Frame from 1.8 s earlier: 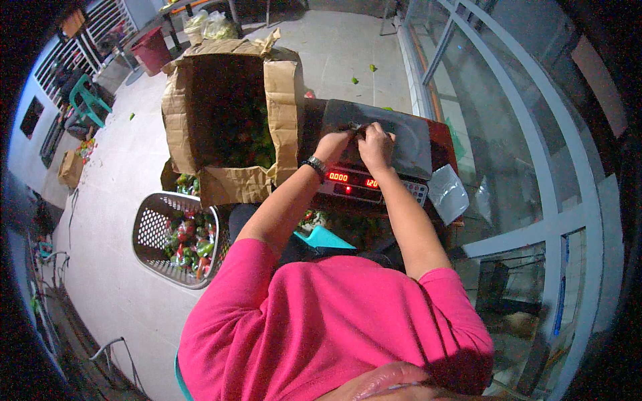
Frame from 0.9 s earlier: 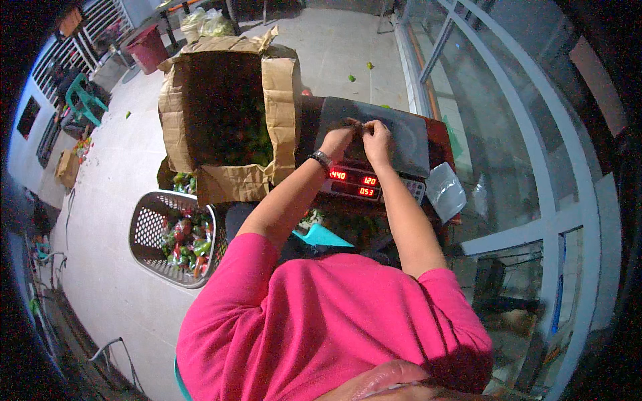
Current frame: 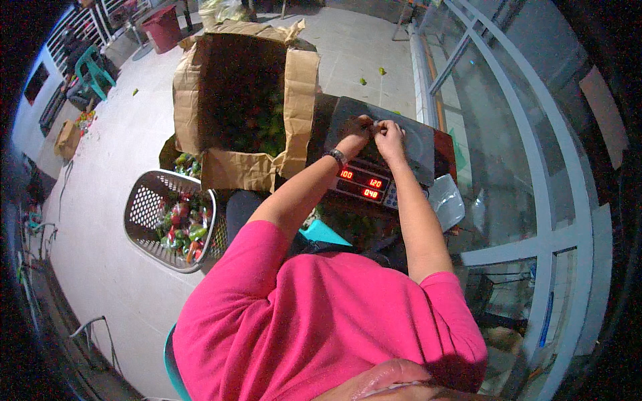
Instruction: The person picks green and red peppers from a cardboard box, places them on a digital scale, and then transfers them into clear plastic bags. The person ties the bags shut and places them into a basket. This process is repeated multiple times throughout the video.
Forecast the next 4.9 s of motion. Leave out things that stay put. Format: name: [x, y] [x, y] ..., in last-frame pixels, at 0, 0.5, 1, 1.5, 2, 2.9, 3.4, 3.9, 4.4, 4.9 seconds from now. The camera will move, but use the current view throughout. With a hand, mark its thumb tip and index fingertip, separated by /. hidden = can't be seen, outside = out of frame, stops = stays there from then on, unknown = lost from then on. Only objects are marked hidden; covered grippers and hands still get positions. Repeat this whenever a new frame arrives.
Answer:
clear bag filled with peppers: [368, 141] [356, 211] [185, 220] hidden hidden hidden hidden hidden hidden hidden
light green pepper: hidden hidden hidden hidden hidden [271, 106] [368, 141] [380, 145] [391, 149] [400, 152]
dark green pepper: hidden hidden hidden hidden hidden hidden [333, 133] [347, 137] [358, 139] [368, 142]
dark green pepper: hidden hidden hidden hidden hidden hidden [340, 156] [358, 151] [372, 148] [384, 145]
left hand: [368, 136]/[369, 131] [353, 172]/[354, 163] [197, 198]/[197, 202] [276, 127]/[267, 125] [297, 130]/[282, 127] [254, 105]/[263, 101] [333, 120]/[353, 129] [390, 136]/[385, 130] [281, 127]/[278, 116] [285, 88]/[279, 82]
right hand: [379, 130]/[380, 125] [358, 160]/[359, 159] [344, 179]/[343, 178] [366, 208]/[368, 205] [350, 216]/[353, 211] [298, 184]/[299, 173] [364, 147]/[367, 132] [376, 146]/[383, 127] [375, 149]/[382, 135] [385, 161]/[395, 141]

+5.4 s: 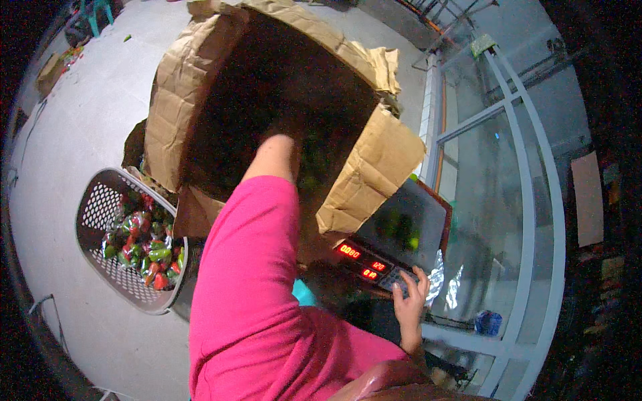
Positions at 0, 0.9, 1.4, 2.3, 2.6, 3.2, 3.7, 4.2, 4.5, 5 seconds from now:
dark green pepper: [386, 225] [386, 225] [386, 225] [386, 225] [386, 225] [386, 225] [386, 225] [386, 225] [383, 219] [378, 209]
long yellow-orange pepper: hidden [305, 286] [438, 234] [429, 236] [423, 239] stops
red pepper: hidden [304, 244] [404, 209] hidden hidden [409, 242] stops
empty clear plastic bag: [433, 281] [433, 281] [433, 281] [433, 281] [433, 281] [433, 281] [420, 274] [419, 276] [423, 277] [426, 283]
left hand: [307, 123]/[302, 109] [281, 272]/[292, 246] [398, 220]/[402, 212] [400, 217]/[406, 196] [400, 196]/[406, 183] [420, 222]/[421, 205] [296, 294]/[299, 287] [322, 279]/[326, 270] [372, 219]/[375, 207] [388, 200]/[392, 187]
right hand: [394, 289]/[402, 277] [305, 303]/[351, 269] [431, 235]/[435, 231] [412, 229]/[424, 213] [380, 237]/[389, 223] [433, 268]/[444, 267] [418, 285]/[424, 284] [419, 283]/[425, 283] [420, 286]/[425, 284] [414, 301]/[414, 299]

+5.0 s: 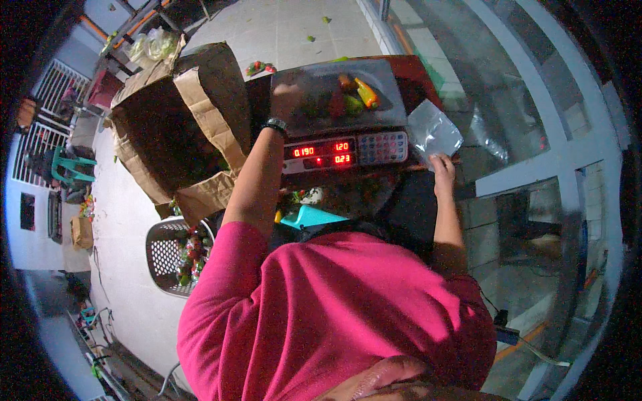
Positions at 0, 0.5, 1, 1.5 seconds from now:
dark green pepper: [295, 104] [267, 104] hidden hidden
left hand: [306, 91]/[303, 80] [272, 104]/[264, 92] [198, 165]/[177, 165] [314, 184]/[314, 168]

